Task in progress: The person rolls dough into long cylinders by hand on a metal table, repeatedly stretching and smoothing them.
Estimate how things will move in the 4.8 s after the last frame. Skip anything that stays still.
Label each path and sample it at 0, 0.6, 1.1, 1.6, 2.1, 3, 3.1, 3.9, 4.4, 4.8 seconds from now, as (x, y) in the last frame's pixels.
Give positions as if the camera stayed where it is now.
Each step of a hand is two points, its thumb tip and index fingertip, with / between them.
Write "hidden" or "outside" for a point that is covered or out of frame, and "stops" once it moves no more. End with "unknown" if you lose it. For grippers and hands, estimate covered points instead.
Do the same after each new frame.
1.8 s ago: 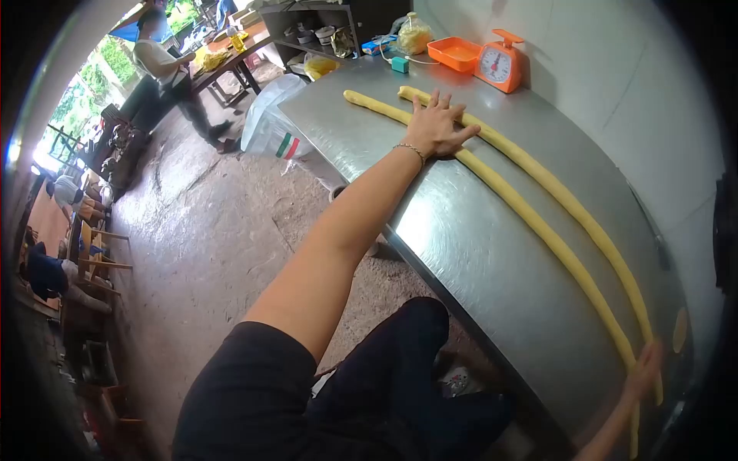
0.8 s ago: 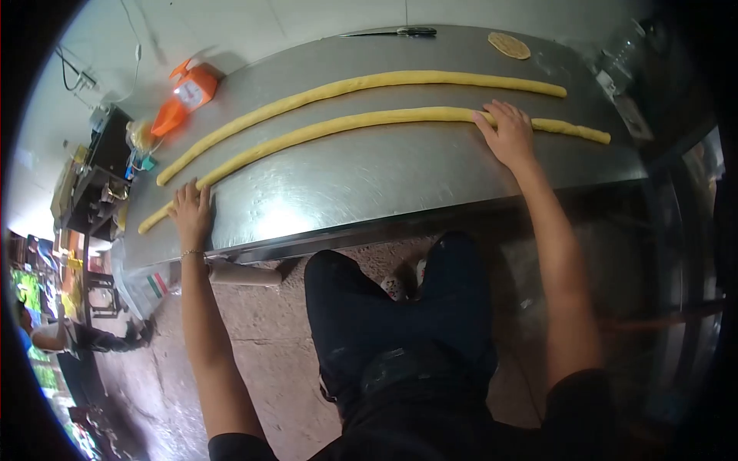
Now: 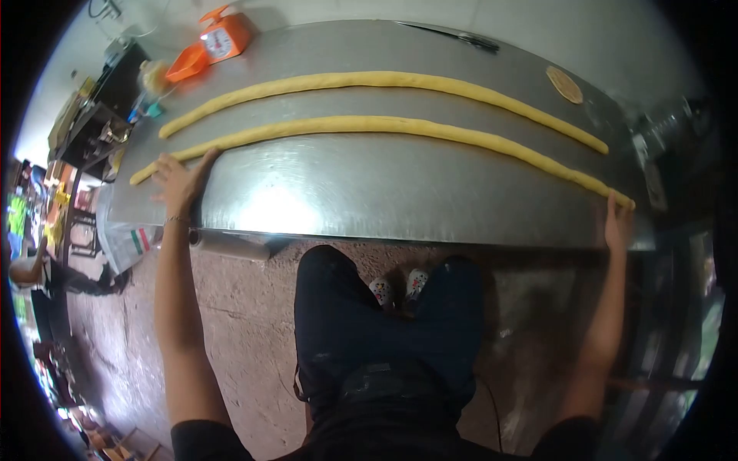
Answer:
long yellow dough rope: (375, 123) (340, 125) (439, 140) (435, 148) (398, 128) (360, 126) (363, 124) (388, 125) (422, 112) (463, 119)
left hand: (214, 154)/(161, 158) (171, 131)/(141, 158) (152, 144)/(141, 130) (146, 131)/(129, 140) (159, 134)/(138, 157) (217, 147)/(164, 155) (217, 143)/(164, 152) (323, 202)/(294, 139) (387, 153)/(361, 106) (384, 156)/(364, 108)
right hand: (611, 196)/(631, 199) (616, 170)/(631, 169) (608, 162)/(623, 164) (606, 144)/(613, 136) (608, 156)/(626, 151) (550, 166)/(591, 146) (550, 156)/(587, 138) (475, 185)/(495, 133) (418, 141)/(438, 95) (595, 181)/(613, 161)

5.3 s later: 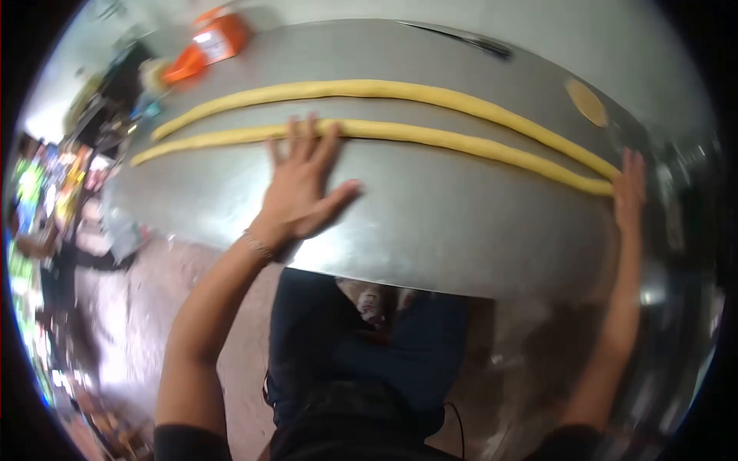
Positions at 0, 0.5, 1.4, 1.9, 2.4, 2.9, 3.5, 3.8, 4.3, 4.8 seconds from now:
long yellow dough rope: (386, 130) (361, 123) (462, 142) (461, 142) (439, 141) (311, 130) stops
left hand: (359, 186)/(331, 123) (357, 185)/(330, 127) (344, 180)/(334, 132) (356, 183)/(337, 124) (358, 185)/(338, 125) (359, 113)/(352, 87) (414, 113)/(418, 94) (413, 131)/(417, 122) (420, 136)/(423, 132) (419, 136)/(423, 128)
right hand: (615, 174)/(628, 149) (620, 188)/(630, 171) (607, 208)/(627, 194) (610, 176)/(632, 163) (579, 193)/(600, 166) (371, 134)/(398, 124) (361, 193)/(414, 159) (352, 221)/(399, 180) (352, 222)/(383, 173) (354, 216)/(378, 170)

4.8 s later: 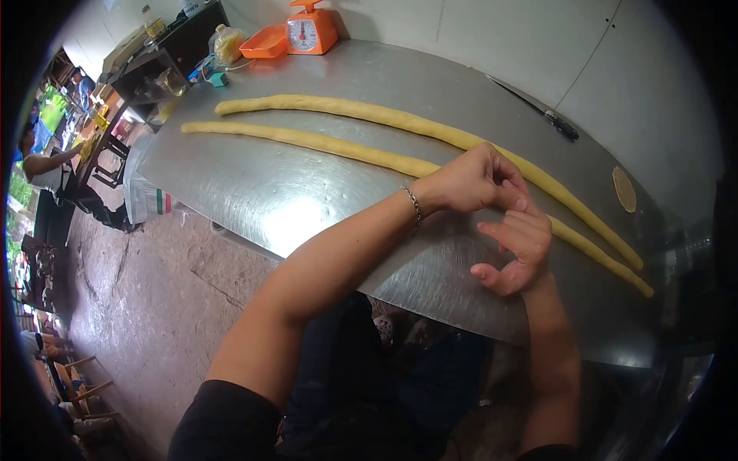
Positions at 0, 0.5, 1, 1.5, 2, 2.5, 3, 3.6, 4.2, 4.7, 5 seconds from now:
long yellow dough rope: (434, 129) (434, 129) (434, 129) (434, 129) (434, 129) (434, 129) (465, 140) (436, 127) (418, 121) (408, 116) (389, 139)
left hand: (523, 208)/(523, 201) (522, 205)/(523, 199) (519, 206)/(521, 200) (525, 203)/(527, 198) (524, 196)/(525, 192) (450, 131)/(459, 110) (383, 124)/(392, 110) (269, 117)/(284, 98) (278, 119)/(272, 113) (253, 36)/(250, 33) (176, 60)/(177, 56)
right hand: (469, 267)/(489, 230) (472, 258)/(489, 228) (469, 262)/(484, 227) (468, 252)/(485, 224) (489, 231)/(499, 213) (574, 190)/(593, 188) (579, 220)/(589, 203) (589, 235)/(595, 216) (601, 231)/(603, 215) (672, 192)/(674, 191) unknown

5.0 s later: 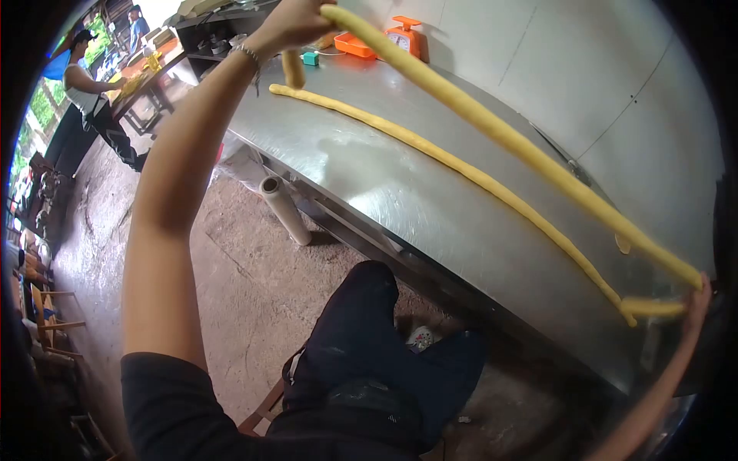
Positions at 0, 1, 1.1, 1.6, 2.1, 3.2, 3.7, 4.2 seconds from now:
long yellow dough rope: (513, 141) (489, 197) (440, 234) (433, 223) (430, 221) (469, 242) (435, 250) (485, 249)
left hand: (338, 25)/(334, 22) (269, 72)/(273, 66) (268, 125)/(277, 116) (276, 133)/(284, 128) (281, 141)/(280, 136) (256, 121)/(255, 119) (240, 127)/(238, 102) (448, 269)/(452, 218)
right hand: (694, 281)/(697, 272) (635, 324)/(641, 319) (603, 328)/(612, 319) (604, 336)/(608, 319) (606, 337)/(612, 327) (617, 353)/(619, 346) (619, 372)/(622, 363) (462, 280)/(491, 241)

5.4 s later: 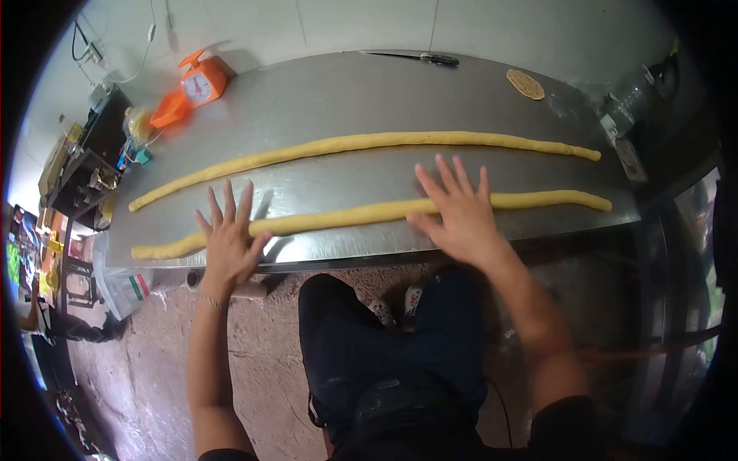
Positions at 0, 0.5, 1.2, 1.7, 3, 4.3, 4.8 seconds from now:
long yellow dough rope: (357, 214) (371, 200) (366, 172) (366, 237) (375, 199) (381, 177) (369, 199)
left hand: (275, 233)/(246, 186) (247, 210)/(226, 175) (223, 163)/(201, 138) (227, 262)/(205, 221) (202, 223)/(185, 193) (174, 198)/(163, 177) (205, 202)/(180, 177)
right hand: (410, 219)/(424, 165) (448, 193)/(466, 144) (455, 140)/(478, 101) (491, 245)/(506, 193) (493, 194)/(508, 156) (553, 152)/(568, 130) (549, 171)/(560, 142)

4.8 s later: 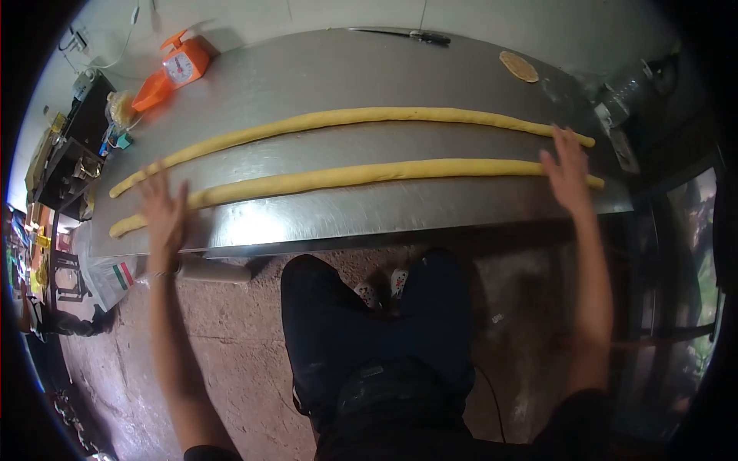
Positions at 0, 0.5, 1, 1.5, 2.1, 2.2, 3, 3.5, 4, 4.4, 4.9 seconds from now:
long yellow dough rope: (351, 175) (358, 191) (363, 148) (360, 146) (355, 190) (356, 186) (354, 141) (356, 182) (360, 173) (363, 136) (365, 173)
left hand: (183, 184)/(157, 159) (395, 242)/(366, 172) (402, 154)/(365, 99) (399, 155)/(366, 106) (372, 248)/(345, 178) (342, 215)/(310, 158) (302, 118)/(264, 85) (293, 219)/(262, 165) (247, 178)/(223, 141) (214, 126)/(188, 101) (218, 206)/(195, 166)
right hand: (542, 153)/(554, 124) (364, 230)/(373, 172) (355, 141)/(374, 94) (355, 143)/(374, 94) (403, 235)/(421, 163) (423, 202)/(444, 138) unknown

